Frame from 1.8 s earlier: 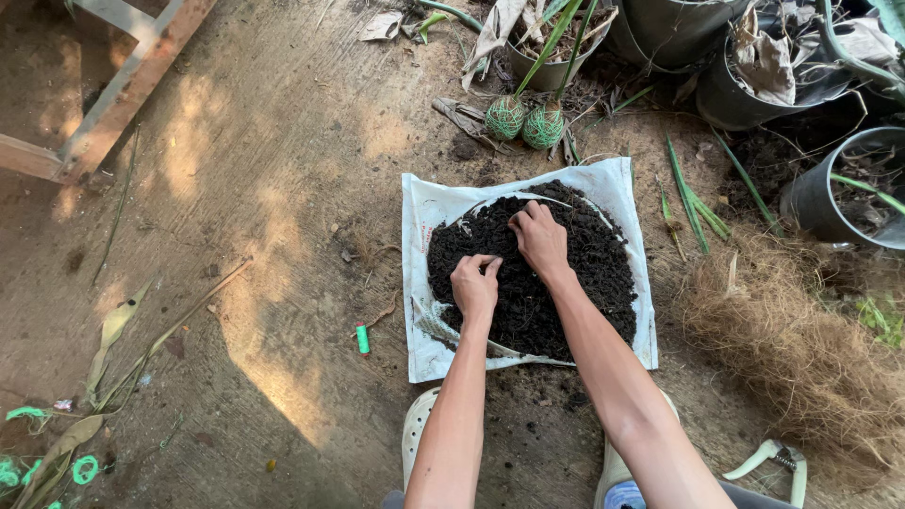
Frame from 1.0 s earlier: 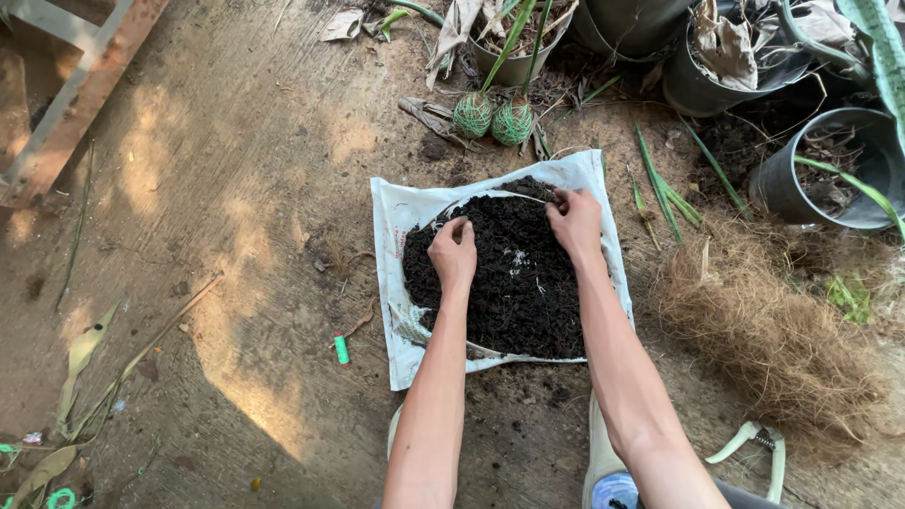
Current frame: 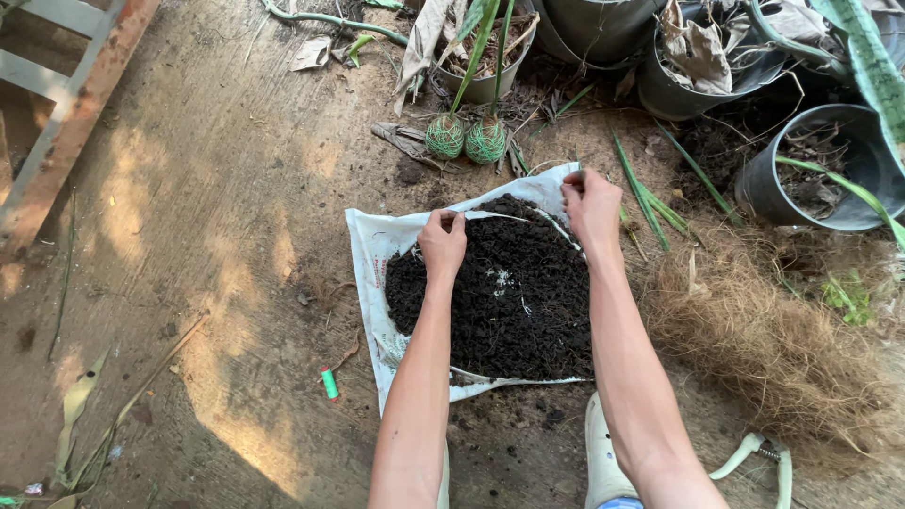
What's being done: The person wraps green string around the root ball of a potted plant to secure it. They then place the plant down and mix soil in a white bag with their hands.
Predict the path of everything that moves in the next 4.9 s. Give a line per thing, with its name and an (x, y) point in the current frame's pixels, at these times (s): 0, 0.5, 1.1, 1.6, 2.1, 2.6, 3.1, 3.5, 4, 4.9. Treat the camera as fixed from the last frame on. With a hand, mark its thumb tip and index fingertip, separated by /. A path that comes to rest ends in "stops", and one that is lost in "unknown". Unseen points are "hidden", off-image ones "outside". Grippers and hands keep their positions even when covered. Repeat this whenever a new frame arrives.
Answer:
dark potting soil: (495, 294) (496, 295) (507, 298) (504, 341) (510, 379) (504, 310) (498, 290) stops
left hand: (459, 214)/(454, 217) (459, 210)/(460, 211) (455, 240)/(454, 242) (494, 253)/(495, 252) (547, 292)/(554, 283) (519, 309)/(507, 289) (534, 312)/(529, 300) (550, 309)/(543, 296) (549, 312)/(558, 300) (540, 305)/(542, 294)
right hand: (566, 187)/(567, 181) (530, 206)/(535, 208) (572, 220)/(568, 221) (601, 279)/(592, 266) (561, 330)/(551, 309) (608, 311)/(612, 300) (577, 311)/(577, 297) (592, 310)/(594, 304) (567, 311)/(573, 298) (584, 295)/(590, 288)

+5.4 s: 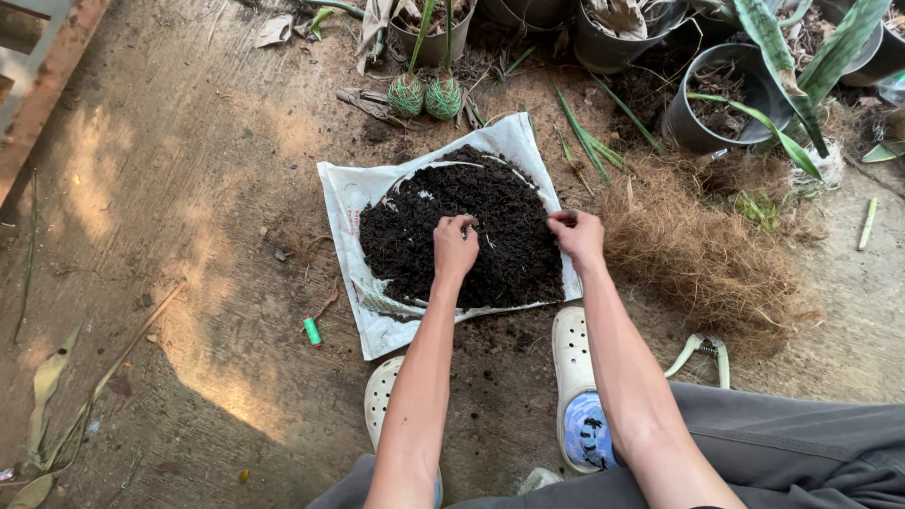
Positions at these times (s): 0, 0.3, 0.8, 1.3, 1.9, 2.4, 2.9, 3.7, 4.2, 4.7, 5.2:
left hand: (471, 229)/(473, 222) (464, 228)/(465, 221) (445, 220)/(448, 214) (443, 219)/(445, 213) (442, 218)/(442, 214) (464, 230)/(452, 218) (459, 232)/(444, 212) (448, 229)/(436, 218) (474, 207)/(466, 200) (453, 220)/(454, 212) (446, 205)/(465, 204)
right hand: (551, 224)/(552, 217) (552, 212)/(552, 205) (540, 214)/(538, 207) (532, 205)/(535, 200) (501, 201)/(497, 192) (499, 202)/(501, 195) (463, 205)/(457, 194) (482, 210)/(484, 204) (481, 211)/(477, 203) (488, 211)/(483, 203) (489, 224)/(481, 215)

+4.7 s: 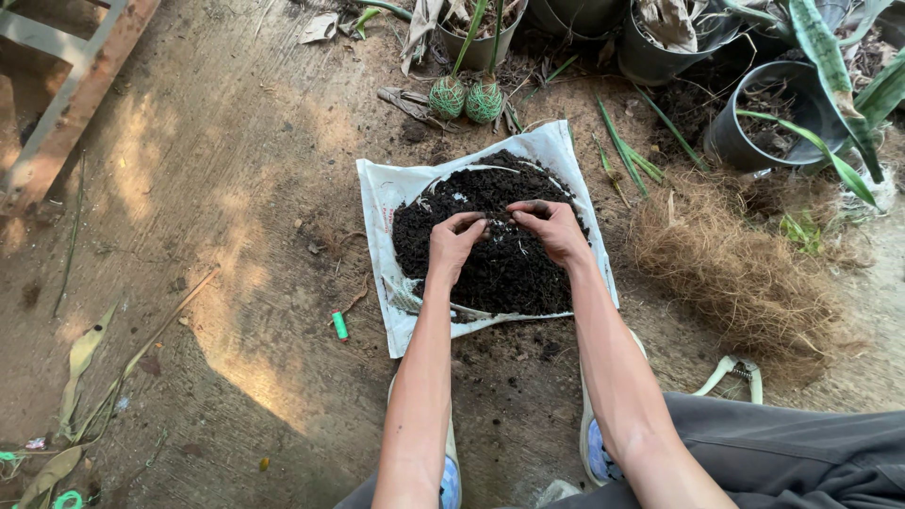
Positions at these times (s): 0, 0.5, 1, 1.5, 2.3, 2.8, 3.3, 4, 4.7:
left hand: (482, 223)/(483, 215) (475, 207)/(493, 208) (472, 206)/(484, 198) (507, 244)/(523, 239) (496, 231)/(503, 223) (470, 228)/(482, 224) (477, 245)/(477, 216) (501, 255)/(495, 254) (520, 248)/(509, 237)
right hand: (517, 216)/(512, 208) (518, 229)/(511, 220) (484, 239)/(482, 211) (499, 241)/(520, 208) (503, 250)/(498, 226) (550, 229)/(547, 226) (548, 232)/(544, 232) (521, 252)/(521, 241) (549, 245)/(549, 236)

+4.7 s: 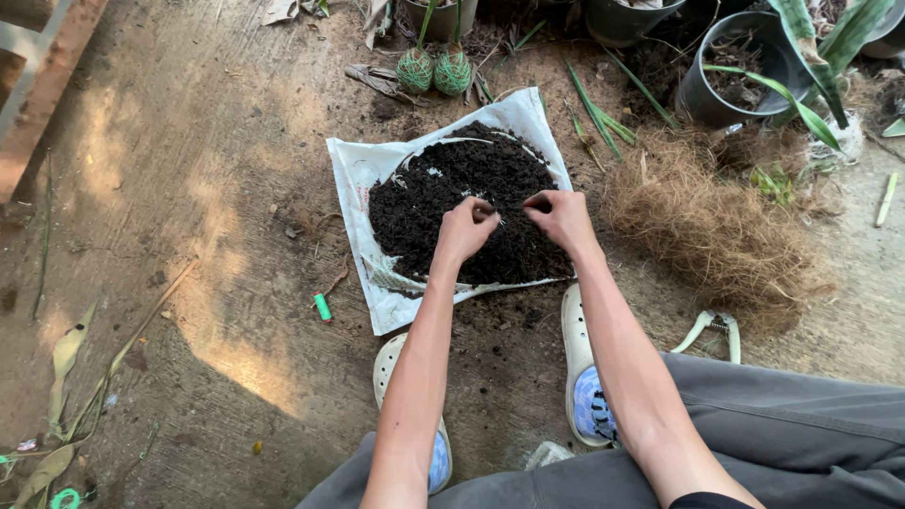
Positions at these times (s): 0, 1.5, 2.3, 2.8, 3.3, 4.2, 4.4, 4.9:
left hand: (500, 217)/(489, 207) (514, 259)/(512, 243) (511, 262)/(510, 247) (509, 262)/(509, 251) (507, 246)/(503, 239) (490, 239)/(486, 224) (488, 240)/(484, 224) (508, 248)/(500, 239)
right hand: (529, 212)/(528, 204) (586, 250)/(590, 243) (583, 244)/(586, 243) (540, 262)/(543, 255) (553, 245)/(555, 242) (542, 265)/(545, 257) (560, 248)/(560, 244) (560, 238)/(561, 237)

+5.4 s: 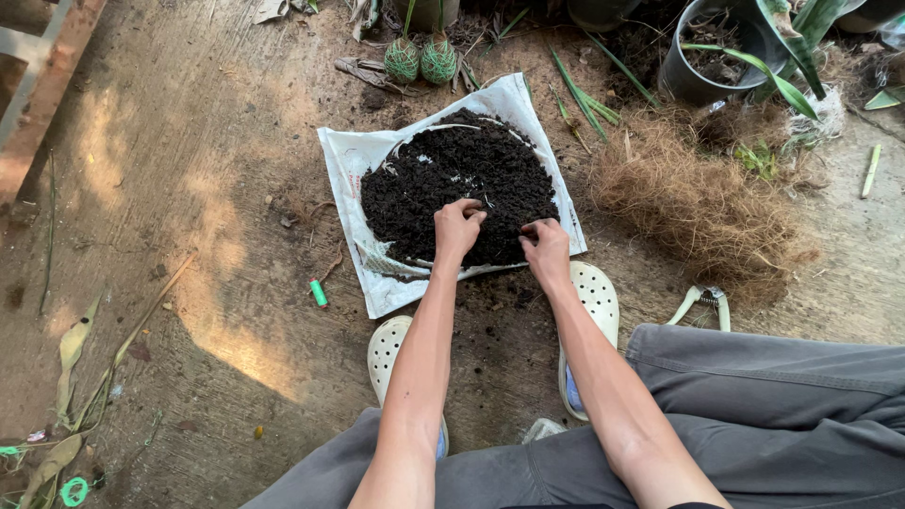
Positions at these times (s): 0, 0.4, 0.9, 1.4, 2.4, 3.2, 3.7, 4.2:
left hand: (482, 212)/(477, 200) (485, 202)/(485, 196) (497, 213)/(499, 193) (387, 181)/(388, 174) (419, 185)/(417, 183) (471, 182)/(466, 179) (501, 196)/(494, 189) (502, 207)/(479, 192)
right hand: (521, 237)/(524, 229) (549, 206)/(550, 197) (501, 212)/(502, 202) (526, 204)/(527, 195) (519, 211)/(519, 202) (517, 200)/(516, 192) (507, 196)/(501, 182) (507, 205)/(503, 198)

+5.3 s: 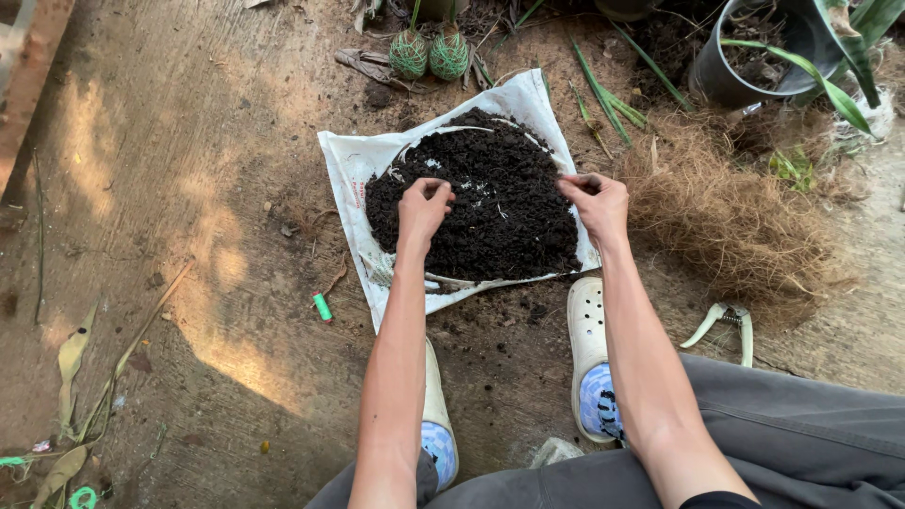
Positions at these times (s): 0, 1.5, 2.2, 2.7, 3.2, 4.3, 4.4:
left hand: (447, 183)/(447, 184) (501, 185)/(510, 183) (451, 187)/(465, 187) (456, 137)/(456, 133) (365, 203)/(363, 202) (393, 236)/(389, 214) (392, 242)/(386, 217)
right hand: (561, 184)/(564, 179) (530, 199)/(537, 202) (556, 202)/(566, 202) (559, 174)/(555, 163) (510, 125)/(507, 110) (530, 105)/(533, 100) (538, 83)/(539, 80)

